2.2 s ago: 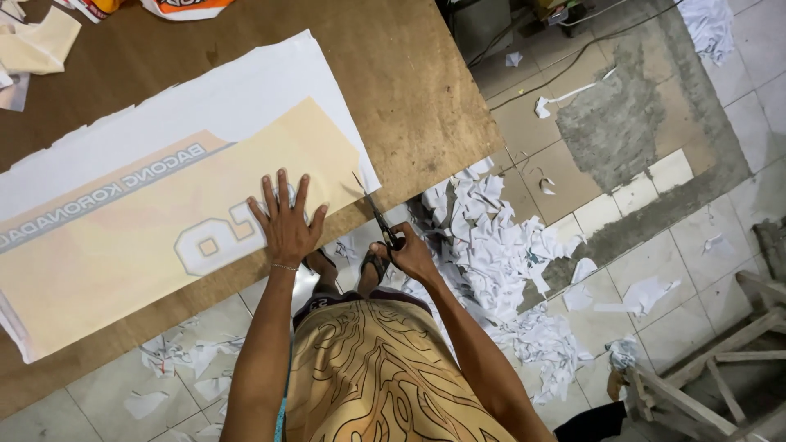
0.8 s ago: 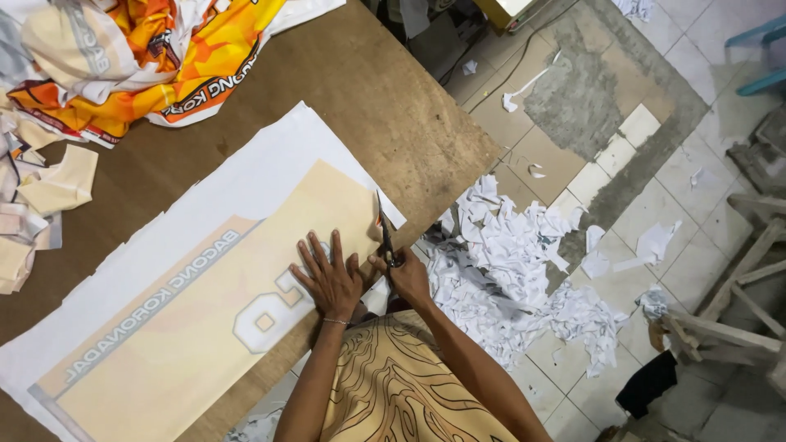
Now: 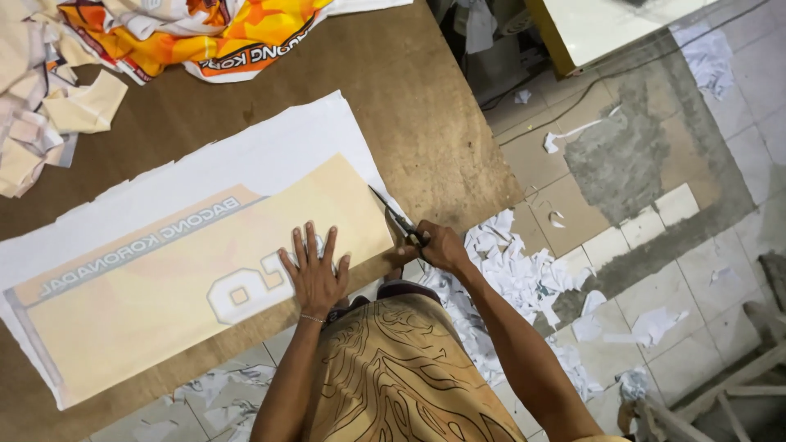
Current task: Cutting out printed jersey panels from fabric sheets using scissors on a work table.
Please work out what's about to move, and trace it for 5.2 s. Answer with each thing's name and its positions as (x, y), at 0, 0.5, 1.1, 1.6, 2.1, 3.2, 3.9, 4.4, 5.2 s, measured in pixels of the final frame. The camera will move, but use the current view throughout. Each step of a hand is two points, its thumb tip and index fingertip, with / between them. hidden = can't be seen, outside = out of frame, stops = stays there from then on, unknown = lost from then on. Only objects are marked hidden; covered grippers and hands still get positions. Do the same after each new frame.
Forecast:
black-handled scissors: (403, 222) (390, 207) (370, 190) (379, 142) (363, 122) (324, 157) (299, 193) (284, 212) (256, 168)
left hand: (347, 255)/(333, 227) (355, 257)/(334, 227) (351, 261)/(331, 230) (398, 232)/(372, 200) (412, 208)/(378, 190) (402, 209)/(370, 185) (297, 257)/(289, 250) (278, 277)/(276, 258) (306, 257)/(282, 240)
right hand: (411, 246)/(419, 236) (408, 232)/(398, 220) (386, 210)/(383, 203) (396, 164)/(391, 138) (382, 134)/(371, 121) (348, 170)/(344, 150) (310, 225)/(334, 199) (289, 239)/(298, 228) (275, 189)/(275, 160)

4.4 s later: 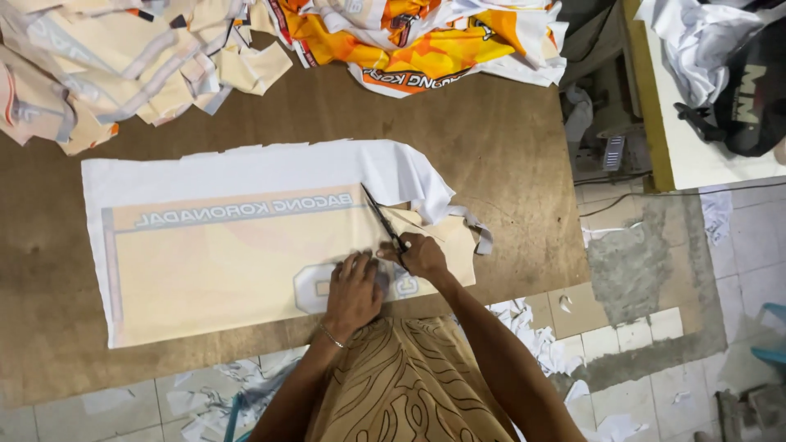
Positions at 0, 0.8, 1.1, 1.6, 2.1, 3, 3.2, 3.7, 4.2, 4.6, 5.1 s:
black-handled scissors: (388, 226) (388, 181) (388, 177) (361, 183) (321, 188) (274, 194) (259, 195) (202, 201) (165, 203) (121, 213) (479, 240)
long white fabric offcut: hidden hidden hidden hidden hidden hidden hidden (268, 175) (268, 175) (268, 175) (462, 189)
left hand: (376, 286)/(375, 266) (406, 275)/(386, 252) (404, 271)/(386, 253) (400, 276)/(387, 248) (391, 285)/(382, 253) (207, 299)/(182, 289) (202, 298)/(179, 287) (201, 297)/(169, 290) (199, 298)/(167, 291) (205, 298)/(170, 292) (212, 302)/(172, 295)
right hand: (386, 252)/(394, 244) (403, 206)/(401, 179) (404, 198)/(405, 180) (376, 204)/(383, 185) (336, 210)/(343, 194) (294, 216)/(301, 199) (266, 219)/(279, 196) (217, 231)/(234, 197) (184, 232)/(194, 201) (151, 229)/(155, 209) (475, 241)/(488, 227)

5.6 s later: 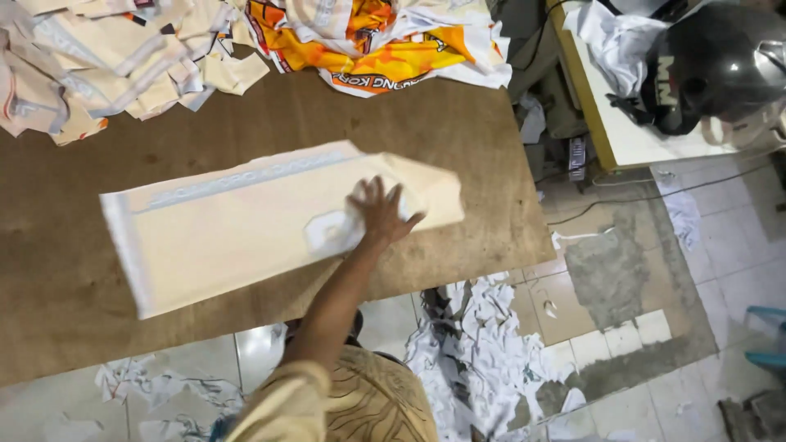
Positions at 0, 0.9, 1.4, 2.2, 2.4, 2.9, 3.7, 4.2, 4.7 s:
black-handled scissors: (398, 249) (234, 336) (202, 336) (192, 303) (181, 286) (172, 250) (163, 212) (290, 194) (395, 201)
folded pale orange jersey panel with large number: (289, 223) (327, 190) (321, 191) (316, 191) (315, 187) (335, 186) (360, 181) (371, 182) (330, 205)
left hand: (423, 213)/(400, 183) (217, 298)/(214, 288) (225, 281)/(209, 272) (219, 287)/(199, 279) (220, 288)/(199, 279) (222, 288)/(201, 282) (223, 293)/(204, 287) (225, 235)/(208, 232) (280, 205)/(278, 200)

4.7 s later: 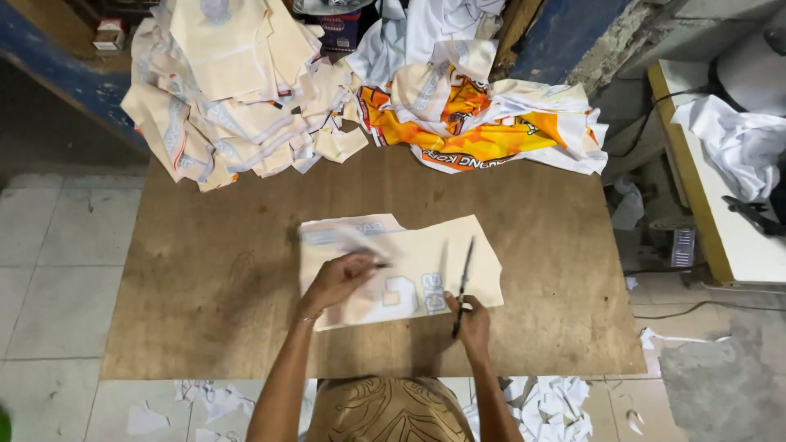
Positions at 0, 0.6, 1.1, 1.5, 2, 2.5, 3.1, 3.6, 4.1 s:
black-handled scissors: (463, 289) (472, 297) (458, 317) (481, 321) (564, 279) (582, 244) (574, 247) stops
folded pale orange jersey panel with large number: (399, 273) (306, 144) (259, 67) (259, 67) (259, 67) (259, 67) hidden hidden hidden
orange Team Lakay 26 jersey panel: (440, 98) (440, 98) (440, 98) (442, 89) (503, 102) (343, 249) (390, 250) (476, 310) (429, 145)
left hand: (355, 272)/(354, 266) (266, 61)/(269, 69) (320, 130)/(333, 135) (440, 132)/(444, 122) (490, 144)/(488, 141) (274, 284)/(273, 287) (454, 313)/(463, 290) (367, 327)/(369, 325) unknown
right hand: (449, 294)/(455, 306) (452, 304)/(459, 310) (442, 325)/(449, 328) (471, 354)/(480, 342) (556, 308)/(567, 294) (567, 269)/(574, 258) (488, 286)/(485, 277) (595, 301)/(595, 280) outside/(779, 89)

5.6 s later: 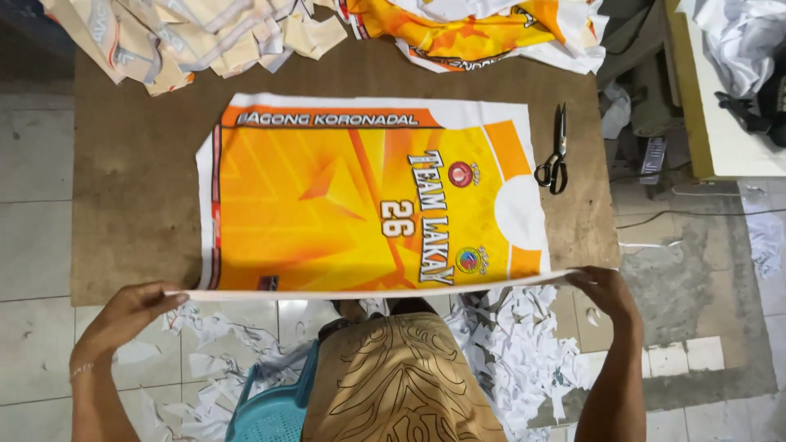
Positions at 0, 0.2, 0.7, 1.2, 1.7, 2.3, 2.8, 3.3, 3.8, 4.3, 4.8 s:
orange Team Lakay 26 jersey panel: (375, 203) (372, 196) (378, 199) (386, 195) (373, 196) (371, 182) (377, 179) (380, 166) (375, 162) (357, 159) (309, 181)
left hand: (185, 294)/(190, 294) (197, 239)/(198, 236) (224, 148)/(223, 144) (236, 146)/(230, 142) (220, 189)/(211, 178) (210, 143)/(210, 140) (210, 133)/(210, 129) (216, 129)/(202, 119) (217, 120)/(190, 105) (267, 175)/(244, 160) (309, 195)/(308, 178)
right hand: (567, 275)/(567, 272) (556, 228)/(557, 229) (522, 173)/(524, 183) (520, 177)/(527, 185) (527, 175)/(537, 185) (531, 132)/(544, 148) (528, 117)/(541, 128) (498, 129)/(513, 118) (491, 141)/(504, 132) (491, 218)/(505, 203) (479, 245)/(488, 246)

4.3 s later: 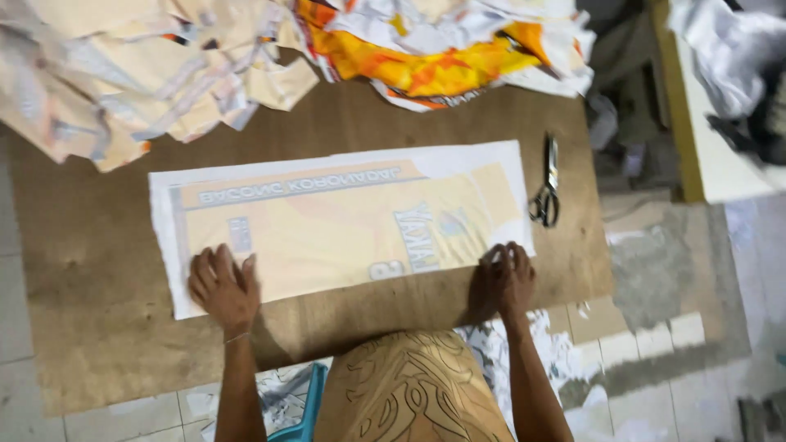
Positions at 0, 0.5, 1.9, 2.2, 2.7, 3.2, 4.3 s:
black-handled scissors: (549, 185) (549, 185) (535, 303) (503, 364) (434, 332) (433, 334) (412, 323)
orange Team Lakay 26 jersey panel: (344, 227) (295, 259) (316, 248) stops
left hand: (248, 260)/(221, 246) (296, 274)/(293, 257) (460, 237)/(462, 219) (464, 272)/(472, 257) (412, 291)/(411, 257) (416, 298)/(412, 258) (401, 281)/(408, 259)
right hand: (487, 265)/(500, 248) (477, 292)/(486, 291) (531, 338)/(541, 319) (503, 400)/(509, 376) (423, 364)/(438, 353) (425, 360)/(433, 350) (399, 323)/(409, 332)

